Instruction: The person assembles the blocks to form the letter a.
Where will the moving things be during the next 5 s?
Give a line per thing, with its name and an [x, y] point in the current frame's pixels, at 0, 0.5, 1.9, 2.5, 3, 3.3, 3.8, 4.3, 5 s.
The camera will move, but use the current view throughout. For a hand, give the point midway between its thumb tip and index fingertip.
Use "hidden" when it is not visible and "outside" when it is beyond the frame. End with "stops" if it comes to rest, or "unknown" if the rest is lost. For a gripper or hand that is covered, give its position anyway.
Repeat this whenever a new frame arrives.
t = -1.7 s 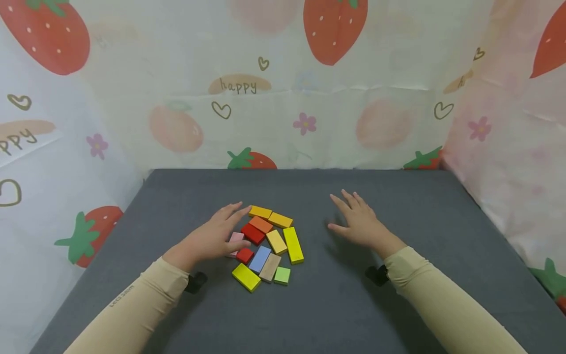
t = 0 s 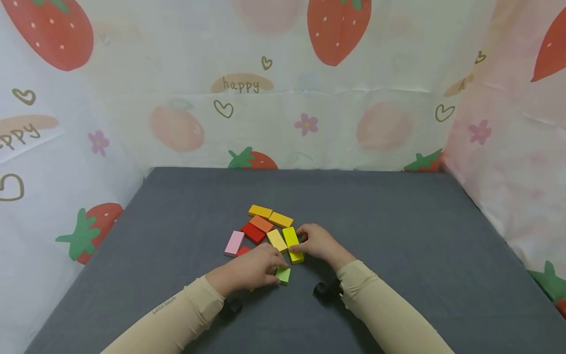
long yellow block: [293, 245] [292, 245] [296, 246] [304, 241] [321, 230] [331, 226] [345, 220] [353, 220] [355, 220]
small green block: [283, 275] [282, 277] [283, 282] [285, 279] [297, 264] [312, 257] [337, 251] [352, 248] [356, 246]
left hand: [282, 270] [281, 271] [283, 277] [286, 271] [298, 257] [309, 252] [333, 245] [346, 241] [346, 239]
right hand: [289, 238] [289, 239] [294, 242] [303, 238] [318, 229] [327, 225] [341, 220] [347, 220] [350, 220]

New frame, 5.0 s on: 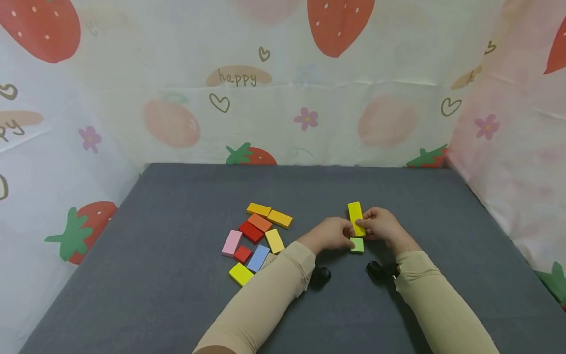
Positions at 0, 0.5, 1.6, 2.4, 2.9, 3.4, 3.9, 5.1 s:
long yellow block: [356, 218] [356, 219] [356, 225] [357, 229] stops
left hand: [346, 238] [345, 238] [346, 245] [347, 247] [346, 248] [345, 247] [320, 222] [274, 227]
right hand: [350, 219] [350, 219] [350, 227] [352, 231] stops

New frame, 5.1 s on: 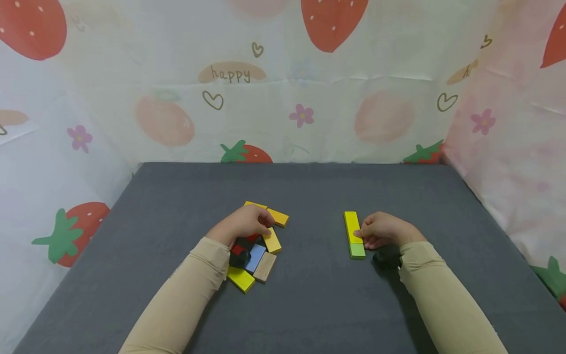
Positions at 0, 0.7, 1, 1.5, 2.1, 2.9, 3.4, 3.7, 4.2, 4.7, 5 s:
pale yellow block: [272, 241] [272, 240] [275, 244] [276, 245] [276, 244] [275, 240] [287, 227] [299, 221] [322, 208] [331, 212] [335, 215]
left hand: [270, 226] [270, 231] [268, 235] [266, 236] [266, 237] [267, 237] [279, 227] [292, 220] [313, 205] [321, 207] [324, 210]

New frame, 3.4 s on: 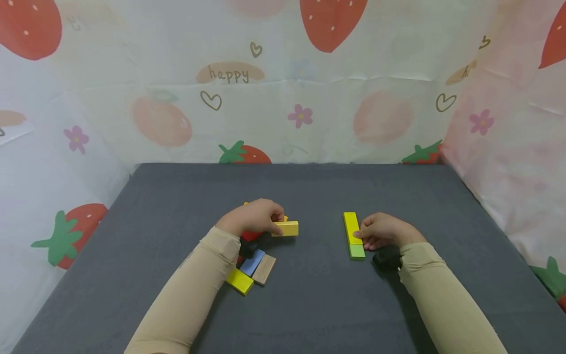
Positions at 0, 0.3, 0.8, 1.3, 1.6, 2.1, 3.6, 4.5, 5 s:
pale yellow block: [287, 228] [298, 222] [321, 208] [330, 212] stops
left hand: [278, 228] [291, 221] [311, 206] [320, 208] [323, 210] [321, 210] [322, 210] [293, 194] [274, 203]

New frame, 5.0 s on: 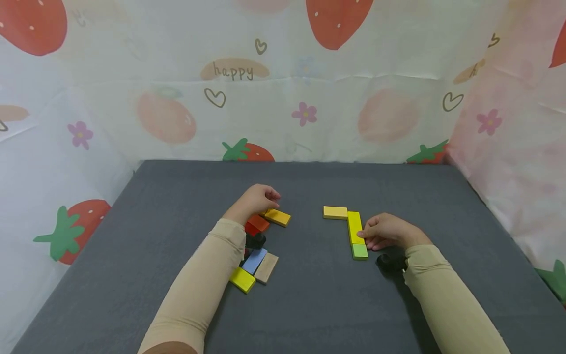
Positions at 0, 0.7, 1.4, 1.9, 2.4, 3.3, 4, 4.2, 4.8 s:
orange-yellow block: [278, 217] [279, 217] [280, 218] [284, 212] [299, 203] [310, 209] stops
left hand: [277, 202] [273, 212] [276, 217] [280, 212] [295, 203] [302, 205] [306, 206] stops

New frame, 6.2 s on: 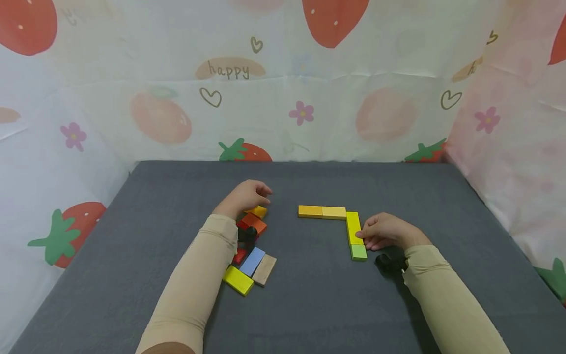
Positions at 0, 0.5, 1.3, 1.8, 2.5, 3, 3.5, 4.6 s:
orange-yellow block: [258, 211] [258, 211] [256, 210] [256, 212] [262, 209] [283, 209] [310, 228] [354, 263]
left hand: [269, 197] [255, 202] [252, 206] [252, 207] [258, 206] [279, 206] [302, 222] [342, 256]

